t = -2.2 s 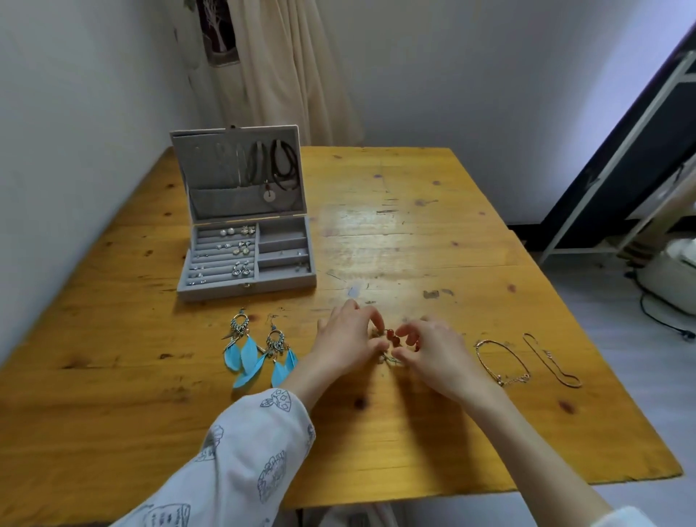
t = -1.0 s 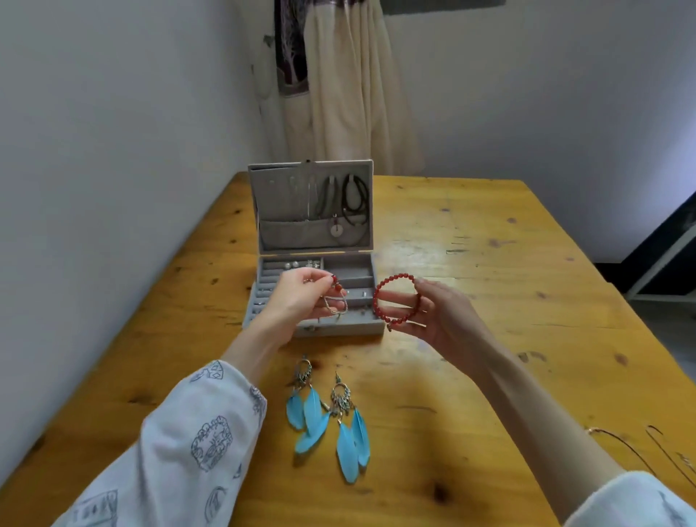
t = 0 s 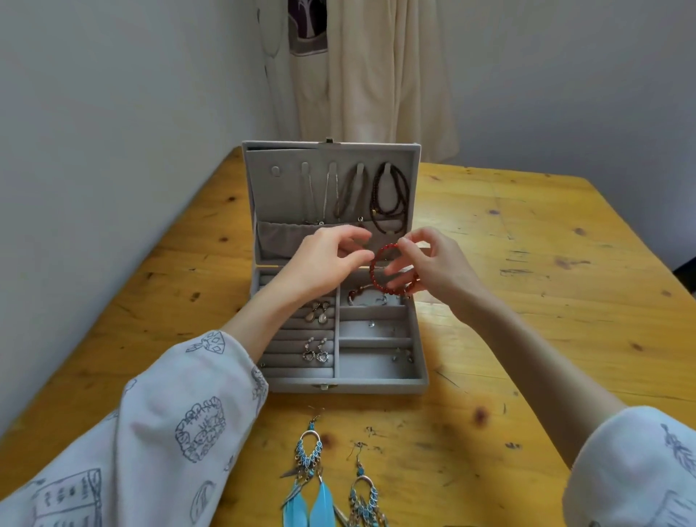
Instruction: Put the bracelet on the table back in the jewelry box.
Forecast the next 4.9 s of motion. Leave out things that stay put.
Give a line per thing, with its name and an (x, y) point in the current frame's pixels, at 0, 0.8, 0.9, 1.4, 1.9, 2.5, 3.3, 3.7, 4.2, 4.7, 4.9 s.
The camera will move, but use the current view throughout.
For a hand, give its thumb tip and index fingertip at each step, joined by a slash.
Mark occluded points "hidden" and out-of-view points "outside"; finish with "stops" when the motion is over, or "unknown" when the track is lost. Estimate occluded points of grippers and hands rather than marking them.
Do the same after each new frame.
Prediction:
red bead bracelet: (394, 269) (372, 296) (373, 294) (380, 298) stops
thin chain bracelet: outside outside outside outside outside outside (459, 413) (397, 384) hidden hidden hidden
left hand: (371, 251)/(372, 233) (361, 275)/(366, 271) (360, 275)/(367, 268) (511, 443)/(516, 406) outside/(587, 483) outside/(588, 479) (424, 436)/(444, 400) (394, 395)/(405, 368) (384, 279)/(392, 271) (377, 282)/(391, 273) (389, 306)/(403, 293)
right hand: (400, 237)/(397, 244) (389, 283)/(381, 280) (390, 283)/(379, 277) (552, 433)/(525, 404) outside outside (453, 387)/(446, 379) (441, 336)/(427, 343) (404, 323)/(409, 299) (411, 325)/(411, 308) (459, 371)/(446, 348)

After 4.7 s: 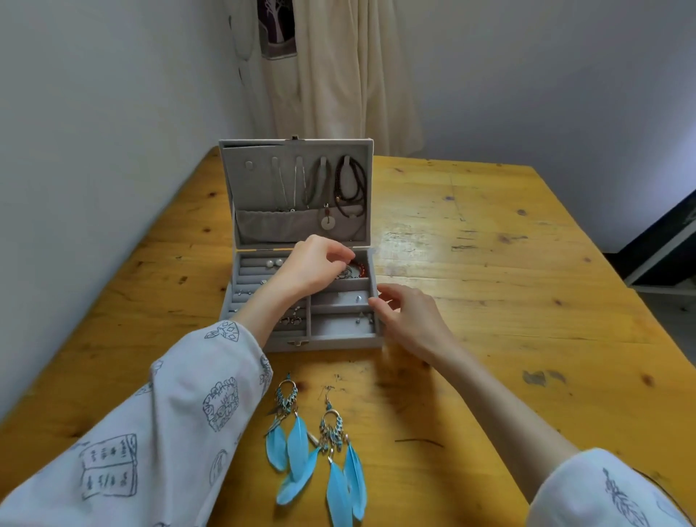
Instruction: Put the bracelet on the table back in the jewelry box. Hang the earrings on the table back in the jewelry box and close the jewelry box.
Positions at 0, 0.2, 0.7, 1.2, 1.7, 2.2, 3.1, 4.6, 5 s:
thin gold charm bracelet: (646, 499) (646, 499) (658, 498) (509, 433) (429, 400) (434, 418) stops
blue feather earring: (290, 440) (290, 440) (279, 422) (278, 396) (304, 407) (304, 414) (294, 422) stops
blue feather earring: (341, 465) (341, 465) (353, 478) (351, 465) (347, 468) (341, 449) (356, 441) stops
left hand: (342, 258)/(354, 250) (346, 272)/(360, 262) (352, 442)/(354, 388) (356, 457)/(336, 380) (279, 421)/(296, 383) (276, 453)/(301, 412) (258, 267)/(275, 252) (267, 164)/(266, 170) (265, 165)/(267, 172)
right hand: (370, 291)/(371, 279) (406, 323)/(399, 308) (563, 508)/(605, 457) (426, 464)/(455, 400) (420, 446)/(419, 403) (335, 462)/(319, 422) (334, 252)/(326, 233) (341, 163)/(322, 136) (339, 164)/(321, 133)

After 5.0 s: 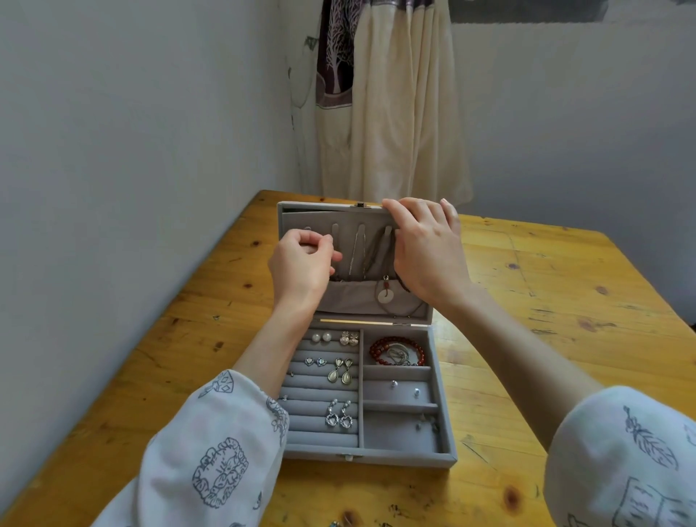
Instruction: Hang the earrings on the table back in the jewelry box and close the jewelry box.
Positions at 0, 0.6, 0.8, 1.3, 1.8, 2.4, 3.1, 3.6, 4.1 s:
gray jewelry box: (360, 329) (360, 329) (360, 329) (353, 333) (350, 392) (353, 385) (354, 379) (350, 364) (350, 319)
left hand: (324, 231)/(325, 238) (327, 246)/(321, 248) (320, 249)/(304, 250) (283, 222)/(277, 207) (253, 396)/(256, 375) (259, 455)/(268, 404) (322, 518)/(353, 463) (321, 462)/(335, 388) (332, 380)/(336, 325)
right hand: (405, 234)/(388, 199) (401, 236)/(386, 201) (399, 232)/(387, 201) (402, 235)/(399, 210) (408, 409)/(410, 386) (402, 467)/(399, 433) (413, 462)/(393, 410) (405, 439)/(392, 391) (389, 374)/(381, 329)

